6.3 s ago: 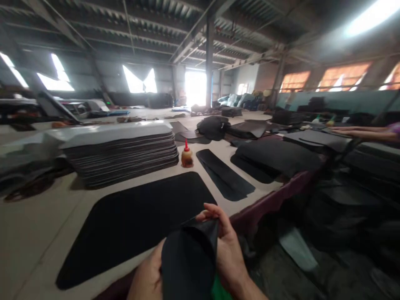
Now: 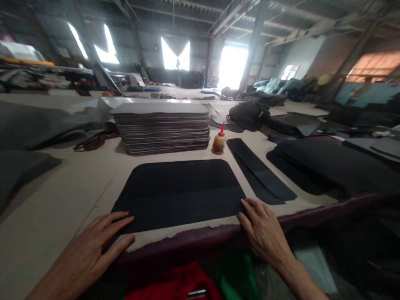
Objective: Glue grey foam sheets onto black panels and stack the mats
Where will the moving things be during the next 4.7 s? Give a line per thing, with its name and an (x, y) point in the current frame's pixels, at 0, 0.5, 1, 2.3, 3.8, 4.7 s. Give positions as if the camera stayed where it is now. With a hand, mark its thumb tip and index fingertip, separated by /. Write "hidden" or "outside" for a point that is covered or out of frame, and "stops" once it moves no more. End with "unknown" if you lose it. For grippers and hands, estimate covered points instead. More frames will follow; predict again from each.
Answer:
glue bottle with red nozzle: (219, 142) (219, 142) (218, 143) (125, 210) (106, 214) (130, 205)
left hand: (129, 239)/(135, 219) (115, 234)/(123, 223) (111, 232)/(123, 215) (113, 232)/(113, 205) stops
right hand: (242, 215)/(239, 206) (225, 158)/(231, 149) (214, 147)/(220, 145) (139, 202)/(139, 197) (120, 199)/(124, 196) (144, 191)/(145, 190)

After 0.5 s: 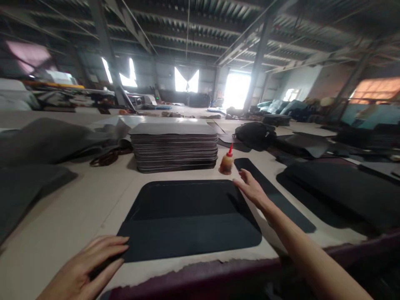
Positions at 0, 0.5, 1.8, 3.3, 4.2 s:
black fabric strip: (191, 233) (190, 241) stops
glue bottle with red nozzle: (227, 162) (226, 162) (136, 236) (119, 240) (142, 231)
left hand: (119, 261)/(128, 248) (115, 258)/(129, 239) (117, 258)/(121, 226) stops
right hand: (234, 179)/(240, 170) (222, 167)/(228, 164) (149, 227)/(149, 221) (132, 222)/(136, 220) (155, 214)/(156, 213)

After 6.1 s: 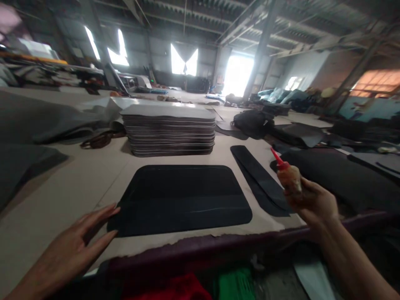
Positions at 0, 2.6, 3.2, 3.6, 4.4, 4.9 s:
glue bottle with red nozzle: (290, 179) (147, 169) stops
grey foam sheet: (22, 171) outside outside (46, 260) (75, 260) (80, 247)
left hand: (115, 227)/(117, 209) outside outside (127, 272)/(138, 262) (145, 232)/(150, 212) (158, 242)/(161, 217)

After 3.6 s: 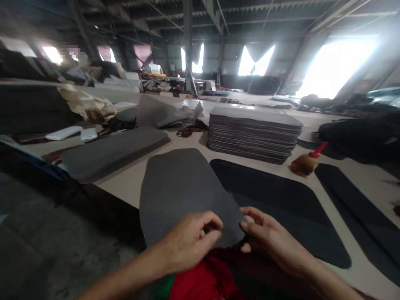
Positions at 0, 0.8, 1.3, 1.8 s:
grey foam sheet: (184, 196) (185, 204) (185, 197) (185, 198)
left hand: (220, 230)/(224, 228) (222, 209)/(227, 195) (229, 222)/(233, 204) (229, 221)/(233, 206)
right hand: (238, 222)/(235, 218) (231, 198)/(233, 205) (232, 201)/(234, 207) (236, 205)/(236, 209)

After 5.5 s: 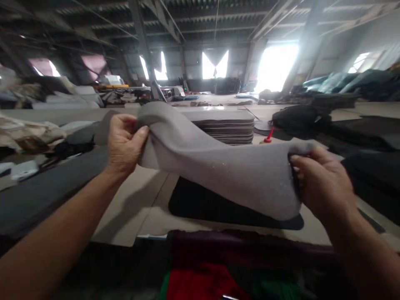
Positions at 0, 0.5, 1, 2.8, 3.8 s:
grey foam sheet: (219, 167) (234, 188) (236, 194) (229, 191) (229, 191)
left hand: (150, 133)/(140, 123) (188, 184)/(183, 172) (183, 184)/(180, 177) (181, 189)/(176, 181) (182, 177)/(179, 172)

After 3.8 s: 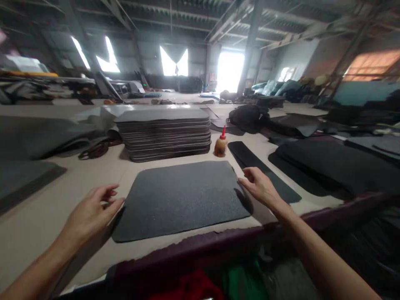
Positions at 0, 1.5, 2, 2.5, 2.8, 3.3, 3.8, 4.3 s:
left hand: (130, 192)/(127, 186) (221, 188)/(218, 179) (208, 197)/(193, 180) (163, 220)/(140, 202) (124, 221)/(116, 216) (206, 180)/(200, 170) (162, 184)/(148, 175) (137, 194)/(127, 183)
right hand: (238, 179)/(239, 173) (234, 191)/(230, 182) (239, 194)/(229, 188) (237, 194)/(228, 188) (239, 188)/(232, 185) (223, 189)/(215, 184) (222, 189)/(216, 184) (228, 184)/(235, 174)

